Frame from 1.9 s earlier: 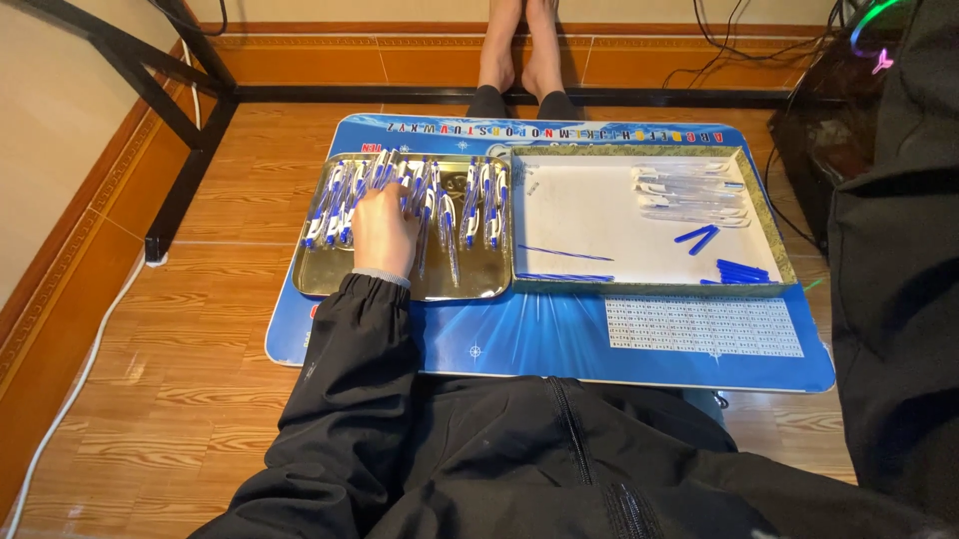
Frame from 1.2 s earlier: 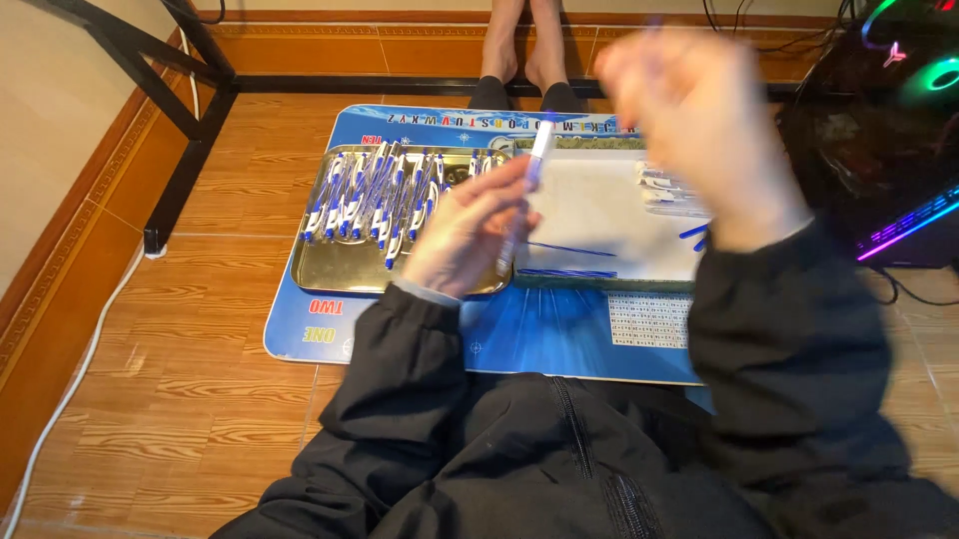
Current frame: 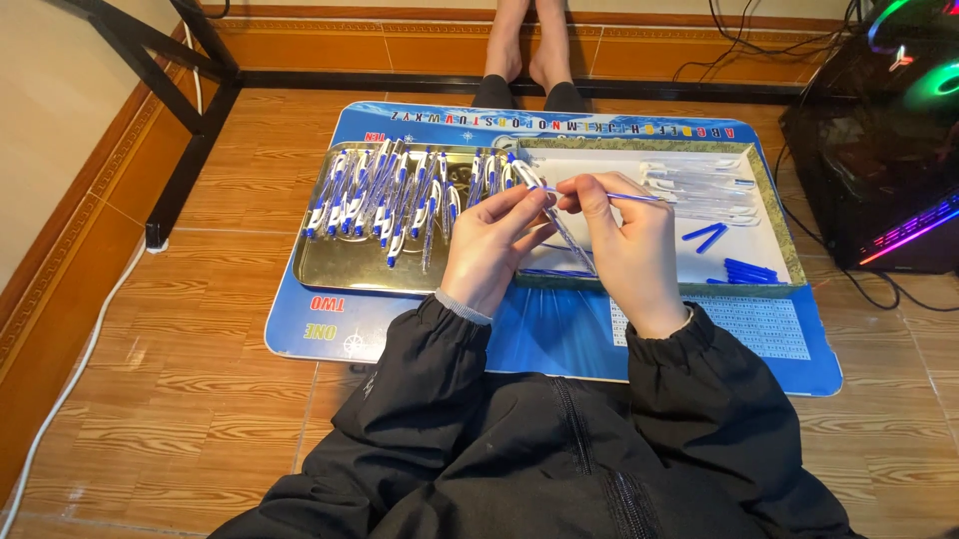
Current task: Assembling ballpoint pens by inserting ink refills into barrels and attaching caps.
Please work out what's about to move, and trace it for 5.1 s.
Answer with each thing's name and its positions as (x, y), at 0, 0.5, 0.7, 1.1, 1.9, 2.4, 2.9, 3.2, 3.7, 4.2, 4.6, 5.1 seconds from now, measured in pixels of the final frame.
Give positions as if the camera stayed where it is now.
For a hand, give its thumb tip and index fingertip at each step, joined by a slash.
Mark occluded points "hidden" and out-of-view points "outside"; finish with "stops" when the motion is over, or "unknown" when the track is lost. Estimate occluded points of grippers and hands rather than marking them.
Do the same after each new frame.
thin blue ink refill: (607, 195) (602, 199) (602, 202) (610, 178) (677, 168) (739, 244) (772, 258) (776, 263) (799, 236) (656, 194) (701, 172) (743, 143)
clear pen barrel with white clip: (553, 216) (541, 205) (539, 206) (556, 214) (555, 220) (543, 216) (539, 211) (538, 210) (543, 215) (586, 207) (643, 172) (706, 163)
blue pen push cap: hidden hidden hidden hidden (605, 181) (708, 253) (738, 274) (742, 276) (747, 274) hidden hidden hidden
left hand: (540, 191)/(540, 188) (531, 191)/(526, 182) (532, 194)/(525, 179) (565, 210)/(553, 190) (571, 227)/(559, 220) (552, 212)/(560, 212) (548, 208)/(557, 207) (545, 209)/(551, 203) (519, 200)/(525, 187) (564, 228)/(559, 213) (564, 238)/(565, 222) (548, 232)/(557, 221)
right hand: (584, 175)/(557, 195) (575, 181)/(554, 192) (572, 183)/(552, 192) (610, 170)/(570, 179) (639, 162)/(616, 156) (709, 254)/(707, 248) (750, 280)/(753, 280) (751, 280)/(757, 284) (766, 248)/(762, 251) (619, 198)/(599, 204) (662, 171)/(651, 169) (711, 151)/(717, 132)

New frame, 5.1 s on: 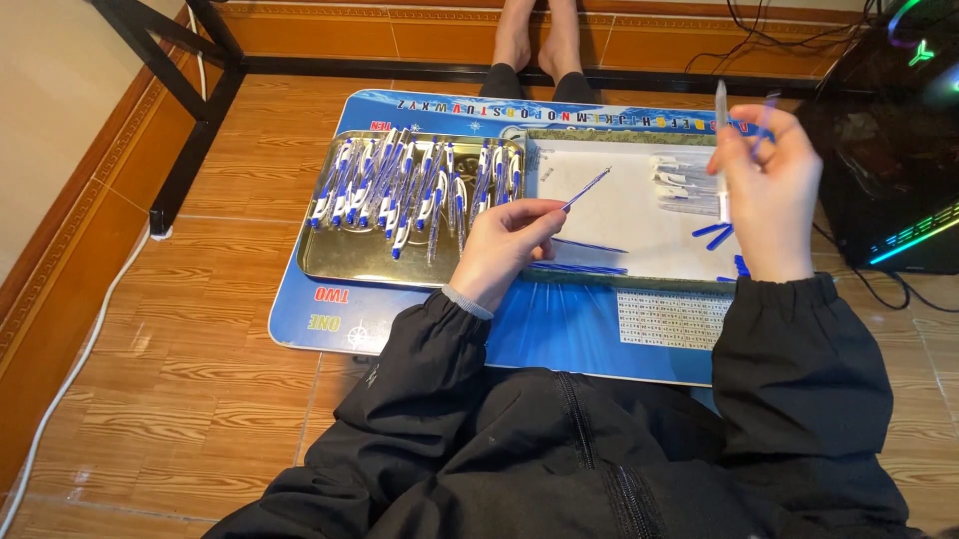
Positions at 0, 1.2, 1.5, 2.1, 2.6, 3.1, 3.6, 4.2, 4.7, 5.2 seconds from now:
thin blue ink refill: (761, 132) (685, 136) (685, 180) (711, 183) (727, 183) (729, 180) (647, 110) (549, 133) (595, 168) (578, 224)
clear pen barrel with white clip: (722, 153) (706, 165) (706, 185) (711, 193) (710, 191) (708, 190) hidden hidden hidden hidden
blue ink refill with spring tip: (569, 202) (563, 199) (563, 199) (566, 200) (566, 198) (569, 203) (555, 198) (558, 200) (560, 215) (575, 248)
left hand: (558, 221)/(567, 211) (553, 215)/(562, 207) (552, 214)/(561, 206) (554, 214)/(563, 208) (554, 214)/(563, 207) (559, 218)/(565, 211) (550, 208)/(556, 204) (551, 211)/(557, 206) (560, 211)/(555, 213) (462, 186)/(467, 178)
right hand: (727, 140)/(734, 121) (690, 156)/(702, 109) (669, 190)/(671, 181) (704, 202)/(700, 192) (714, 201)/(715, 187) (696, 185)/(694, 207) (590, 129)/(578, 124) (526, 157)/(527, 147) (565, 187)/(555, 179) (574, 250)/(572, 246)

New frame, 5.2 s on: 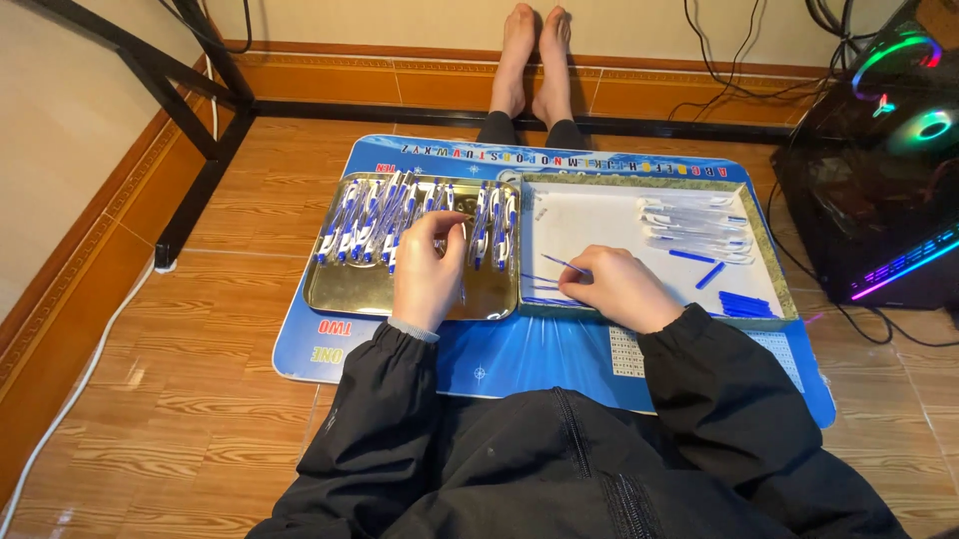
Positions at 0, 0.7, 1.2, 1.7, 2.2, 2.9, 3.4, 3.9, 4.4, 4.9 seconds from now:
thin blue ink refill: (569, 266) (577, 270) (624, 233) (630, 218) (628, 217) (620, 223) (622, 222) (701, 222) (744, 282) (755, 290)
clear pen barrel with white clip: hidden (446, 232) (440, 232) (568, 256) (550, 250) (567, 255) (551, 260) (552, 258) (542, 268) (544, 281)
blue pen push cap: hidden hidden hidden hidden hidden hidden (582, 231) (650, 247) (728, 304) (733, 305)
left hand: (461, 232)/(466, 224) (464, 259)/(460, 249) (460, 246)/(442, 247) (562, 239)/(572, 253) (550, 220)/(554, 220) (571, 241)/(565, 224) (577, 258)/(564, 246) (563, 253)/(570, 244) (534, 232)/(543, 220) (542, 241)/(549, 234)
right hand: (566, 290)/(564, 286) (573, 290)/(566, 287) (599, 246)/(591, 257) (595, 218)/(579, 224) (631, 203)/(610, 218) (614, 219)/(584, 224) (593, 232)/(576, 221) (670, 228)/(660, 214) (730, 305)/(728, 301) (741, 316)/(747, 316)

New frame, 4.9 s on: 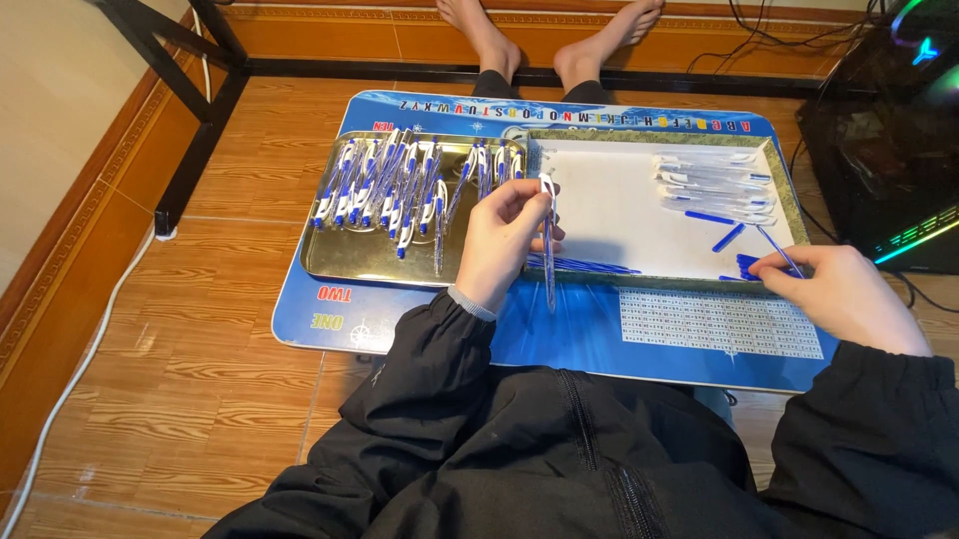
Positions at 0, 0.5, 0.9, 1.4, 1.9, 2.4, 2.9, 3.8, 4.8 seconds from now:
thin blue ink refill: (779, 252) (755, 231) (698, 185) (852, 113) (741, 182) (738, 189) (680, 167) (553, 121) (638, 161)
clear pen barrel with white clip: (548, 243) (592, 222) (652, 190) (783, 127) (714, 171) (713, 187) (723, 187) hidden hidden
blue ink refill with spring tip: hidden hidden (611, 210) (592, 213) (579, 206) (585, 213) (592, 211) (565, 252) (580, 256)
left hand: (547, 198)/(556, 190) (554, 207)/(554, 190) (583, 225)/(592, 216) (575, 226)/(584, 222) (564, 220)/(570, 211) (568, 229)/(570, 220) (576, 227)/(581, 220) (587, 267)/(579, 264) (482, 229)/(482, 214)
right hand: (762, 279)/(769, 279) (736, 240)/(723, 257) (665, 200)/(648, 207) (793, 121)/(773, 122) (719, 183)/(724, 163) (732, 209)/(734, 194) (637, 171)/(624, 168) (530, 145)/(533, 154) (625, 174)/(609, 192)

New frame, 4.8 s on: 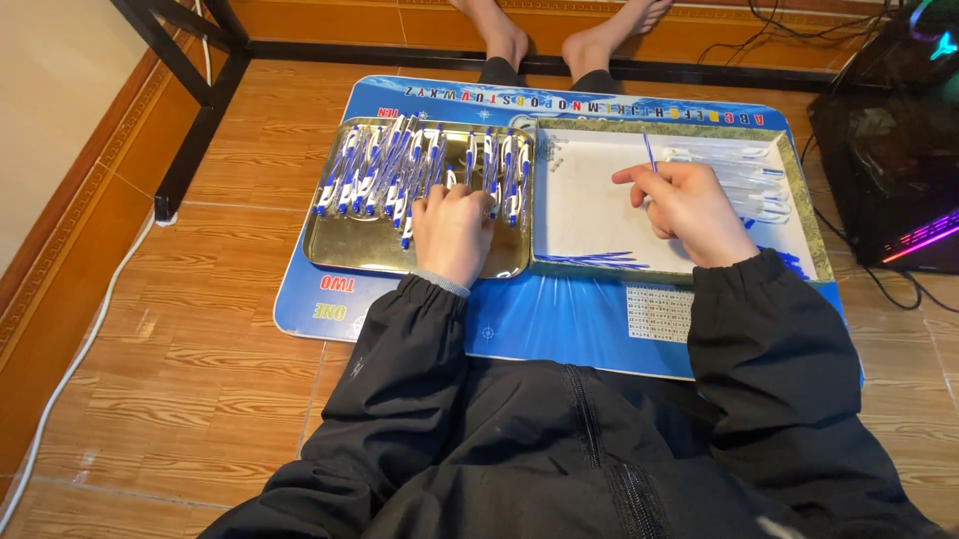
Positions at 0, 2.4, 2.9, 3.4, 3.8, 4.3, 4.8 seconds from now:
thin blue ink refill: (650, 157) hidden hidden hidden (627, 205) (621, 210) (662, 174)
clear pen barrel with white clip: (468, 183) (491, 156) (495, 160) (508, 155) (567, 184) (556, 188) (572, 205)
left hand: (487, 224)/(488, 209) (442, 148)/(452, 144) (446, 153)/(458, 148) (459, 134)/(475, 122) (566, 153)/(564, 146) (566, 165)/(547, 146) (593, 189)/(580, 173)

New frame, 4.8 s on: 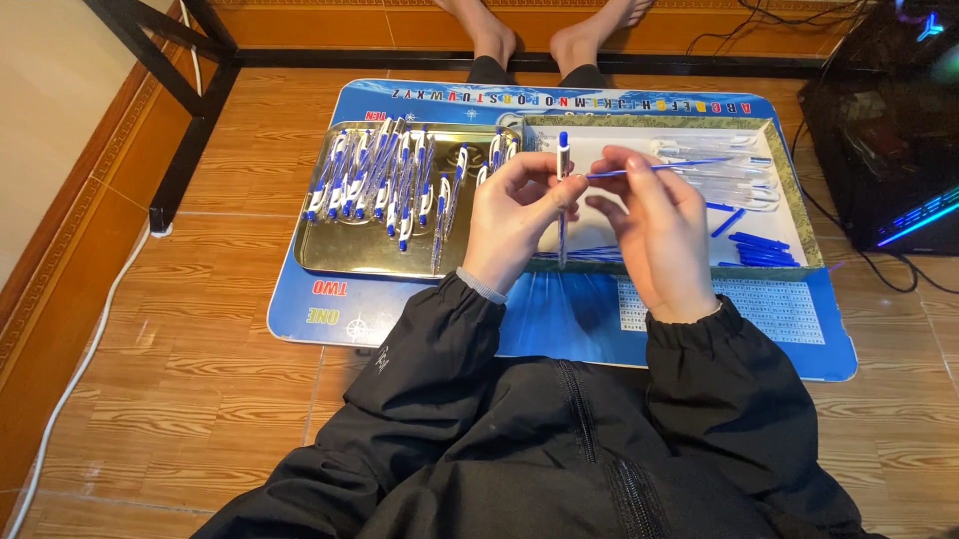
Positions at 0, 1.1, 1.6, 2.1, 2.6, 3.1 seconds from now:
thin blue ink refill: (652, 168) (765, 186) (783, 232) (794, 199) (683, 146) (830, 37)
clear pen barrel with white clip: (563, 201) (560, 211) (548, 212) (574, 215) (645, 144) (776, 59)
blue pen push cap: hidden (730, 227) (755, 256) (760, 256) hidden hidden
left hand: (584, 184)/(571, 169) (580, 201)/(589, 202) (565, 187)/(575, 175) (539, 181)/(548, 165) (583, 209)/(589, 199) (565, 202)/(579, 199)
right hand: (635, 160)/(607, 151) (727, 202)/(728, 184) (771, 258)/(771, 255) (767, 214)/(763, 223) (638, 162)/(628, 148) (788, 51)/(781, 33)

